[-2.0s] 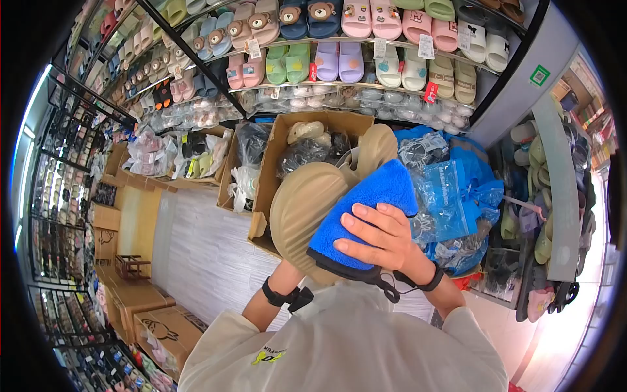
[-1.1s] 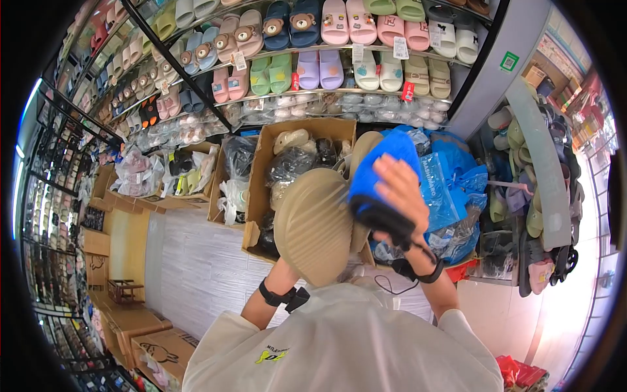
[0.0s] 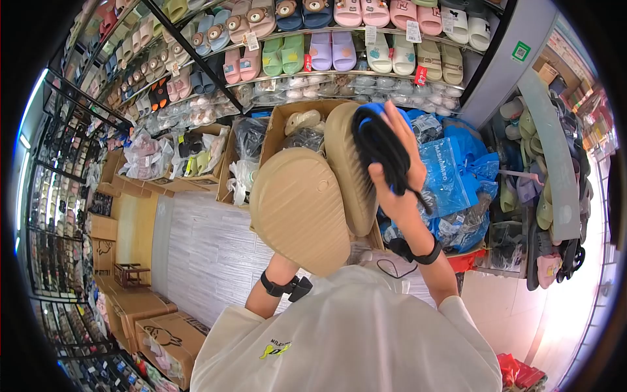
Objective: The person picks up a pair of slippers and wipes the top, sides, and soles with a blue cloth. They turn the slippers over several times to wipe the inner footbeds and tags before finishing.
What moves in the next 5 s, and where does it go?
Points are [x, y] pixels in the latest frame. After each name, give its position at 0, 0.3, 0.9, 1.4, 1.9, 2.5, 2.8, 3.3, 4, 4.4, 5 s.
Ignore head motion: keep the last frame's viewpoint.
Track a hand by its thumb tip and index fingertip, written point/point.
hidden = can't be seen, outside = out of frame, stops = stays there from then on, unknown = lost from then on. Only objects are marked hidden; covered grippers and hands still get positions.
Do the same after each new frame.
pair of tan slippers: hidden hidden hidden [328, 199] [324, 195] [315, 189] [313, 183] [307, 180] stops
blue cloth with black trim: [382, 147] [375, 176] [378, 172] [389, 161] [401, 157] [389, 166] [370, 179] [340, 210] [361, 170] [373, 156] [361, 176]
right hand: [360, 165]/[378, 118] [350, 223]/[358, 166] [357, 224]/[358, 162] [366, 196]/[375, 142] [383, 170]/[393, 130] [371, 195]/[378, 152] [348, 212]/[349, 174] [336, 231]/[315, 228] [340, 205]/[341, 162] [358, 177]/[363, 139] [345, 213]/[341, 177]

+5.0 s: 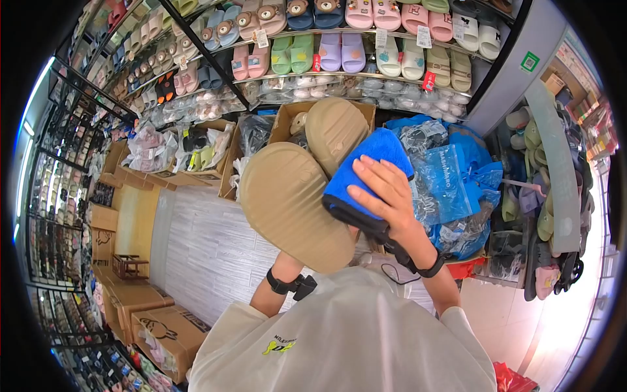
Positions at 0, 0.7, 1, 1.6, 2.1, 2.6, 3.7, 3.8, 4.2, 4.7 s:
pair of tan slippers: [313, 184] [312, 183] [315, 189] [312, 187] [308, 182] [307, 184] [297, 188] [297, 188] [295, 188] [291, 192]
blue cloth with black trim: [368, 181] [361, 191] [389, 165] [379, 186] [366, 202] [385, 183] [371, 193] [377, 184] [363, 203] [371, 193]
left hand: [326, 225]/[334, 210] [318, 224]/[330, 212] [316, 223]/[331, 213] [314, 218]/[330, 207] [319, 222]/[331, 214] [305, 217]/[321, 212] [304, 223]/[316, 212] [308, 224]/[320, 212] [293, 218]/[310, 213] [301, 226]/[313, 218]
right hand: [350, 217]/[349, 181] [346, 221]/[342, 193] [373, 178]/[384, 142] [360, 211]/[366, 177] [348, 232]/[346, 205] [373, 192]/[387, 163] [360, 211]/[362, 182] [366, 197]/[373, 166] [359, 219]/[348, 197] [356, 207]/[359, 176]

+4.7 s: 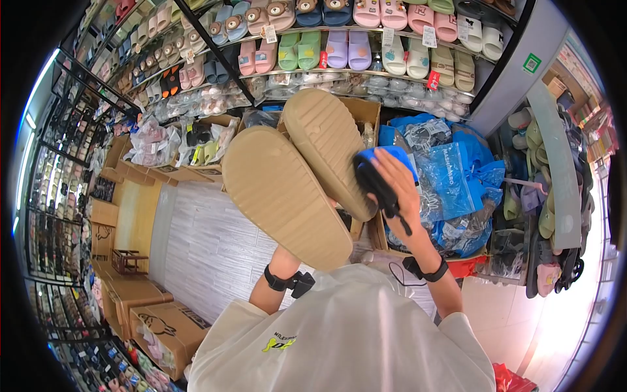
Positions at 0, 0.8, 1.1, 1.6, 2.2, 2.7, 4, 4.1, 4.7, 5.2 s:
pair of tan slippers: [304, 178] [276, 176] [284, 177] [272, 157] [269, 168] [264, 178] [237, 176] [238, 174] [232, 170] [234, 170]
blue cloth with black trim: [384, 179] [332, 184] [354, 153] [321, 165] [313, 189] [318, 187] [303, 189] [306, 185] [306, 190] [292, 208]
left hand: [313, 212]/[325, 204] [301, 212]/[306, 202] [300, 203]/[296, 189] [286, 193]/[296, 180] [293, 205]/[291, 186] [271, 204]/[267, 192] [242, 187]/[247, 176] [244, 187]/[247, 176] [252, 191]/[249, 178] [249, 189]/[246, 179]
right hand: [369, 193]/[373, 162] [332, 208]/[315, 185] [345, 169]/[348, 142] [309, 201]/[303, 164] [302, 216]/[297, 189] [306, 199]/[313, 171] [295, 199]/[299, 174] [299, 193]/[302, 168] [296, 204]/[301, 181] [281, 232]/[279, 210]

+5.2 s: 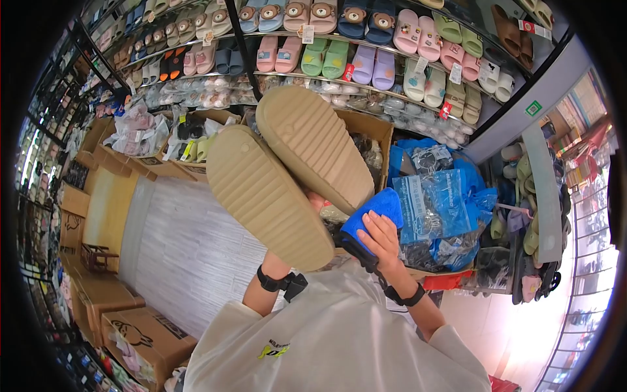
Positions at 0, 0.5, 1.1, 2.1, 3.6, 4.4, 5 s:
pair of tan slippers: [291, 176] [297, 180] [304, 181] [358, 190] [347, 194] stops
blue cloth with black trim: [370, 225] [390, 207] [394, 197] [406, 187] [393, 199] [386, 206] [387, 210]
left hand: [309, 200]/[307, 189] [316, 209]/[315, 197] [302, 201]/[306, 192] [345, 189]/[359, 185] [323, 187]/[351, 183] [336, 196]/[346, 187] [342, 194]/[351, 185]
right hand: [351, 249]/[358, 227] [375, 215]/[389, 191] [381, 203]/[394, 179] [390, 197]/[397, 180] [373, 214]/[388, 187] [366, 224]/[376, 197] [366, 232]/[374, 212]

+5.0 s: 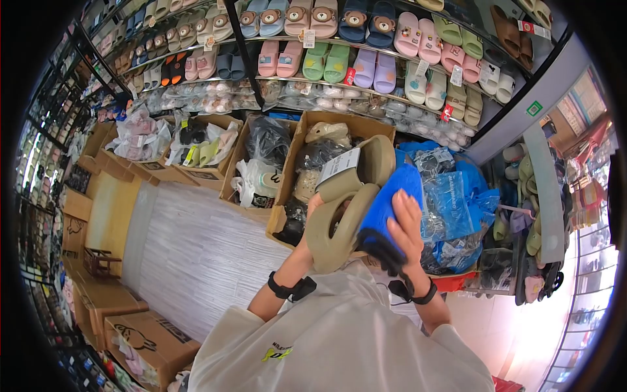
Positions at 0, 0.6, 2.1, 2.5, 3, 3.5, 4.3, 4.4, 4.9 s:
pair of tan slippers: [351, 203] [342, 197] [340, 204] [333, 209] [334, 203] [334, 209] [342, 210] [342, 208] [340, 203]
blue cloth with black trim: [391, 216] [372, 217] [362, 239] [383, 209] [353, 236] [383, 196] [381, 209] [386, 204] [378, 211]
left hand: [346, 200]/[355, 191] [337, 195]/[345, 184] [333, 202]/[342, 192] [333, 213]/[339, 197] [327, 199]/[336, 189] [331, 202]/[340, 190] [326, 200]/[346, 197] [323, 197]/[346, 196] [328, 194]/[348, 188]
right hand: [370, 238]/[379, 218] [361, 241]/[354, 228] [352, 260]/[342, 255] [370, 227]/[365, 210] [344, 257]/[331, 256] [377, 202]/[379, 178] [373, 219]/[372, 199] [380, 209]/[381, 186] [370, 229]/[368, 204]

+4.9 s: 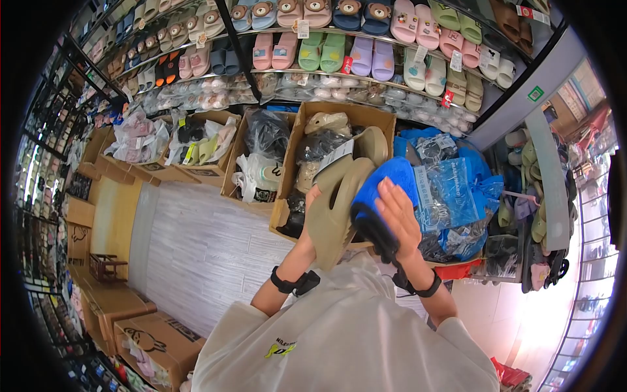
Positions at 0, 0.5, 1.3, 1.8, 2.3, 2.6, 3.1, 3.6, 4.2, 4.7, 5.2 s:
pair of tan slippers: [343, 196] [342, 195] [339, 192] [340, 189] [354, 177] [369, 171] [399, 158] [396, 166] [372, 140] [348, 141] [335, 140]
blue cloth with black trim: [383, 204] [394, 182] [374, 199] [375, 196] [365, 211] [412, 170] [420, 194] [438, 164] [388, 206] [396, 158] [357, 196]
left hand: [330, 187]/[350, 180] [340, 190]/[349, 176] [329, 188]/[344, 179] [335, 200]/[339, 184] [344, 190]/[360, 175] [359, 177]/[374, 163] [385, 178]/[398, 163] [382, 180]/[395, 163] [360, 148]/[381, 133] [331, 157]/[359, 142] [331, 151]/[351, 139]
right hand: [375, 222]/[373, 197] [385, 186]/[393, 157] [371, 221]/[357, 204] [368, 214]/[362, 190] [363, 233]/[345, 223] [409, 188]/[403, 162] [421, 210]/[412, 202] [432, 182]/[431, 157] [390, 228]/[371, 220] [388, 173]/[388, 144] [354, 219]/[338, 207]

